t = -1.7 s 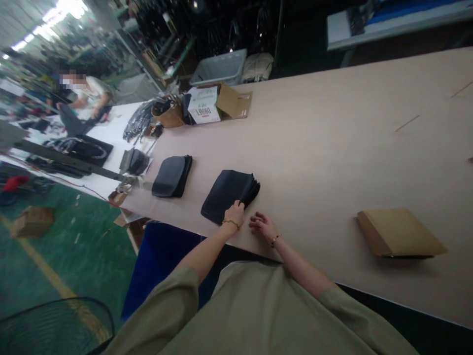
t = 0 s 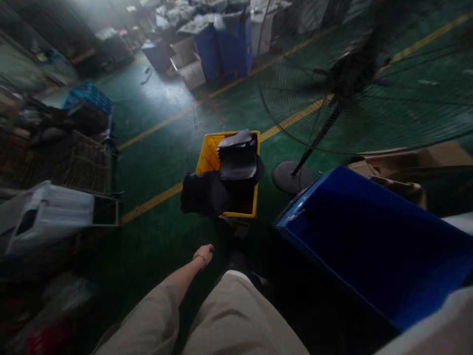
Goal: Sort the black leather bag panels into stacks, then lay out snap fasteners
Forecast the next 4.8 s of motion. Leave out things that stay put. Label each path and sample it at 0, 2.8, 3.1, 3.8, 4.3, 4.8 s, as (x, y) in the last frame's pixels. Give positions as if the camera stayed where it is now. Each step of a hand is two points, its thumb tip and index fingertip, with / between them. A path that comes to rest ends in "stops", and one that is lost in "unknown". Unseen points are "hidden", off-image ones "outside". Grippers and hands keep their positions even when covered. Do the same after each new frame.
large stack of black leather panels: (205, 193) hidden outside outside outside outside

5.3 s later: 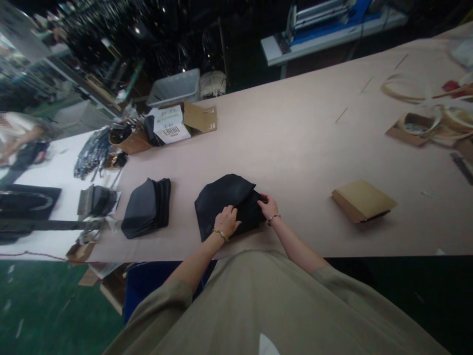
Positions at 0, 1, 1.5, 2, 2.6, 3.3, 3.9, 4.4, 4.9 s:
bunch of black leather panels: (223, 195) (212, 184) (218, 192) (216, 189) (217, 194) (219, 194) (215, 183) (213, 193) (210, 191)
left hand: (239, 219)/(236, 211) (207, 201)/(215, 197) (219, 205)/(219, 201) (219, 204)/(232, 196) (229, 212)/(235, 203) (237, 217)/(231, 208) (209, 199)/(217, 196) (223, 213)/(224, 206) (214, 207)/(219, 195)
right hand: (258, 201)/(258, 195) (262, 205)/(257, 205) (250, 187)/(247, 182) (249, 202)/(244, 199) (252, 199)/(251, 196) (268, 219)/(266, 214) (255, 215)/(249, 210) (250, 209)/(247, 199) (259, 223)/(251, 216)

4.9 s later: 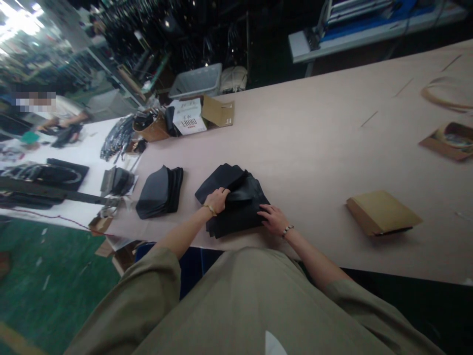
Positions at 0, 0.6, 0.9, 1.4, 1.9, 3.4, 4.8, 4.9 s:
bunch of black leather panels: (220, 183) (227, 189) (226, 189) (226, 189) (226, 189) (226, 191) (154, 188) (154, 188)
left hand: (222, 200)/(229, 189) (234, 215)/(236, 209) (231, 209)/(234, 202) (232, 213)/(236, 210) (243, 224)/(238, 210) (244, 224)/(240, 213) (212, 215)/(212, 203) (229, 230)/(234, 216)
right hand: (265, 221)/(258, 213) (256, 208)/(257, 208) (256, 198)/(255, 192) (260, 220)/(256, 212) (260, 215)/(257, 211) (256, 208)/(256, 207) (259, 224)/(263, 224) (255, 218)/(260, 219)

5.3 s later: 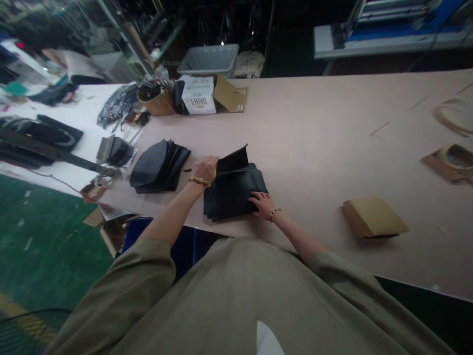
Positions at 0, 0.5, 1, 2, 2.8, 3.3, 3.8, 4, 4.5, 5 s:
large stack of black leather panels: (234, 193) (234, 189) (234, 191) (240, 193) (242, 196) (243, 196) (239, 192) (243, 197) stops
bunch of black leather panels: (232, 161) (225, 155) (219, 149) (218, 180) (235, 182) (236, 184) (225, 150) (229, 168) (233, 182) (232, 181)
left hand: (217, 167)/(219, 164) (236, 212)/(240, 206) (209, 162)/(211, 159) (219, 199)/(225, 198) (242, 209)/(243, 207) (244, 218)/(244, 207) (213, 161)/(217, 155) (232, 192)/(236, 190) (236, 207)/(240, 201) (230, 204)/(242, 201)
right hand: (254, 210)/(249, 199) (252, 206)/(252, 204) (254, 207)/(251, 201) (246, 208)/(245, 205) (269, 204)/(270, 204) (263, 210)/(266, 214) (268, 212)/(268, 212) (266, 213)/(266, 213) (265, 199)/(263, 200) (265, 210)/(266, 212)

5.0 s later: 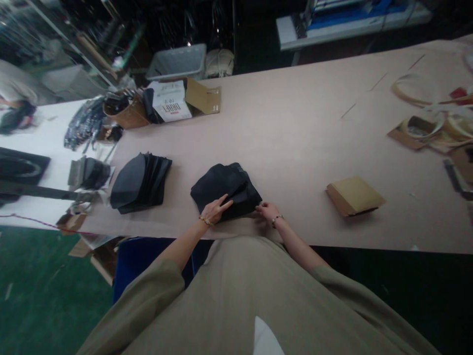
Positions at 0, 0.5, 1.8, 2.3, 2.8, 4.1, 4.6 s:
large stack of black leather panels: (234, 200) (230, 199) (234, 199) (232, 199) (234, 199) (225, 194) (223, 192)
bunch of black leather panels: (219, 184) (219, 185) (216, 182) (216, 182) (215, 181) (87, 160) (130, 178)
left hand: (221, 208)/(232, 202) (226, 209)/(229, 196) (218, 200)/(224, 192) (227, 206)/(228, 200) (218, 205)/(228, 201) (120, 165)/(124, 165) (229, 211)/(228, 201)
right hand: (255, 207)/(257, 209) (249, 192)/(248, 193) (254, 197)/(254, 195) (243, 193)/(245, 197) (258, 199)/(260, 200) (251, 195)/(256, 192) (245, 189)/(247, 189)

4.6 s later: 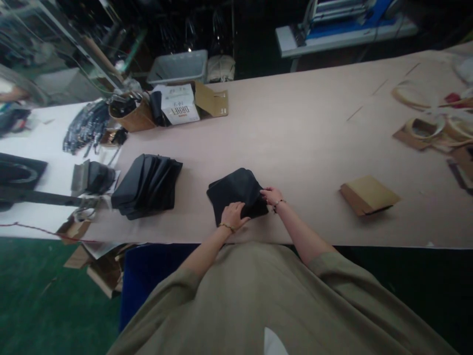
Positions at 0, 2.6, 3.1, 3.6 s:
large stack of black leather panels: (236, 194) (125, 190) hidden hidden
left hand: (245, 214)/(243, 204) (206, 245)/(207, 239) outside outside

